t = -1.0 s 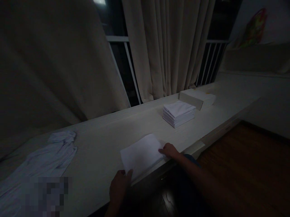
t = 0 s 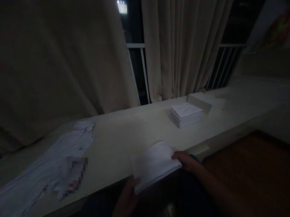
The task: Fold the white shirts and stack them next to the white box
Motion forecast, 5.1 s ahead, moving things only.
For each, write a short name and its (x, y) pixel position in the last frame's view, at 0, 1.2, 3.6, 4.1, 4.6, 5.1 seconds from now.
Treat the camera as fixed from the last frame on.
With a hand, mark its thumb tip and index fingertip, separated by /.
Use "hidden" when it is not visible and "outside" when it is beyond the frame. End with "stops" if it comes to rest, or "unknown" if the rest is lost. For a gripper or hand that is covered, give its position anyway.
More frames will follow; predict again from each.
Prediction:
folded white shirt: (155, 165) (185, 107) stops
white collared shirt: (52, 166) hidden (89, 123) (151, 146) (142, 153) (142, 157)
left hand: (143, 177)/(142, 168) (181, 112)/(177, 111) (110, 105)/(114, 106) (142, 150)/(146, 149) (134, 140)/(137, 137) (127, 138)/(129, 141)
right hand: (174, 157)/(173, 157) (196, 105)/(197, 104) (153, 139)/(152, 139) (154, 128)/(151, 129) (142, 140)/(143, 143) (150, 129)/(150, 130)

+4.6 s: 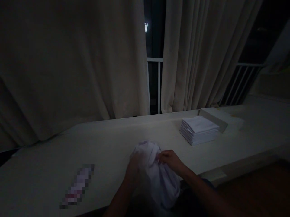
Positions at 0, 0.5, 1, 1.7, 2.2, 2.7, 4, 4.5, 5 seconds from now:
white collared shirt: (156, 172) (159, 179) (160, 193) (154, 187) (170, 180) (188, 181) (140, 161) (153, 179) (154, 172)
left hand: (148, 155)/(150, 151) (143, 153)/(144, 156) (150, 161)/(154, 158) (133, 151)/(135, 147) (153, 158)/(150, 154) (148, 161)/(149, 157) unknown
right hand: (158, 156)/(157, 159) (168, 146)/(167, 146) (165, 174)/(163, 174) (173, 142)/(172, 145) (173, 144)/(166, 141) (204, 138)/(197, 136) (233, 93)/(227, 104) (200, 129)/(200, 132) (179, 137)/(180, 137)

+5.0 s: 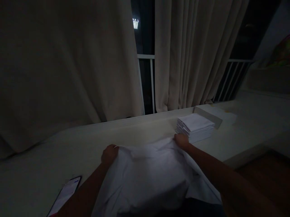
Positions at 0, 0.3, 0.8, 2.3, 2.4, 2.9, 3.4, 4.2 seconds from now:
white collared shirt: (150, 178) (149, 177) (148, 185) (146, 179) (146, 178) (148, 174) (150, 174) (147, 175)
left hand: (119, 144)/(117, 145) (137, 169)/(135, 166) (133, 187)/(131, 180) (134, 152)/(133, 155) (135, 154)/(133, 155) (135, 153)/(133, 152) (137, 153)/(135, 149) (141, 156)/(142, 155)
right hand: (175, 137)/(176, 137) (164, 158)/(162, 154) (162, 171)/(159, 163) (152, 153)/(153, 153) (152, 152)/(152, 153) (159, 146)/(158, 143) (161, 145)/(162, 139) (143, 159)/(145, 159)

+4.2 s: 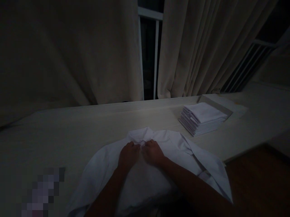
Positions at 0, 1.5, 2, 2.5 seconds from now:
white collared shirt: (146, 171) (146, 171) (142, 172) (139, 172)
left hand: (139, 148)/(140, 147) (138, 146)/(139, 144) (108, 152)/(101, 149) (95, 145)/(90, 150)
right hand: (142, 152)/(144, 151) (146, 150)/(141, 144) (146, 149)/(141, 143) (147, 147)/(143, 141)

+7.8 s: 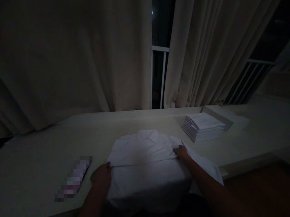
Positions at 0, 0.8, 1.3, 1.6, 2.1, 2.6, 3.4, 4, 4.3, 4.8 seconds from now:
white collared shirt: (149, 168) (142, 170) (137, 170) (136, 170) (138, 170) (147, 165) (148, 163) (147, 163) (153, 162) (155, 159)
left hand: (111, 167)/(110, 164) (107, 166)/(107, 169) (107, 172)/(107, 164) (102, 172)/(102, 171) (100, 170)/(100, 173) (110, 161)/(108, 163) (101, 194)/(95, 196) (124, 159)/(122, 152) (121, 160)/(121, 155) (125, 158)/(122, 154)
right hand: (173, 148)/(175, 147) (137, 143)/(136, 141) unknown

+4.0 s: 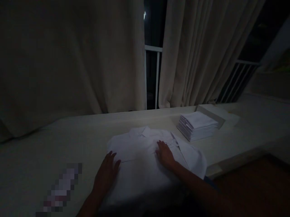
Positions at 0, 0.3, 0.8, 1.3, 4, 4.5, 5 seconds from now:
white collared shirt: (143, 166) (149, 164) (151, 161) (146, 162) (148, 157) (144, 160) (141, 163)
left hand: (118, 162)/(115, 155) (115, 164)/(114, 159) (119, 162)/(116, 158) (117, 162)/(113, 155) (125, 137)/(125, 129) unknown
right hand: (158, 152)/(157, 143) (175, 147)/(175, 141) (177, 143)/(177, 139) (161, 134)/(160, 131) (178, 140)/(178, 133) (174, 146)/(173, 145) (169, 137)/(167, 133)

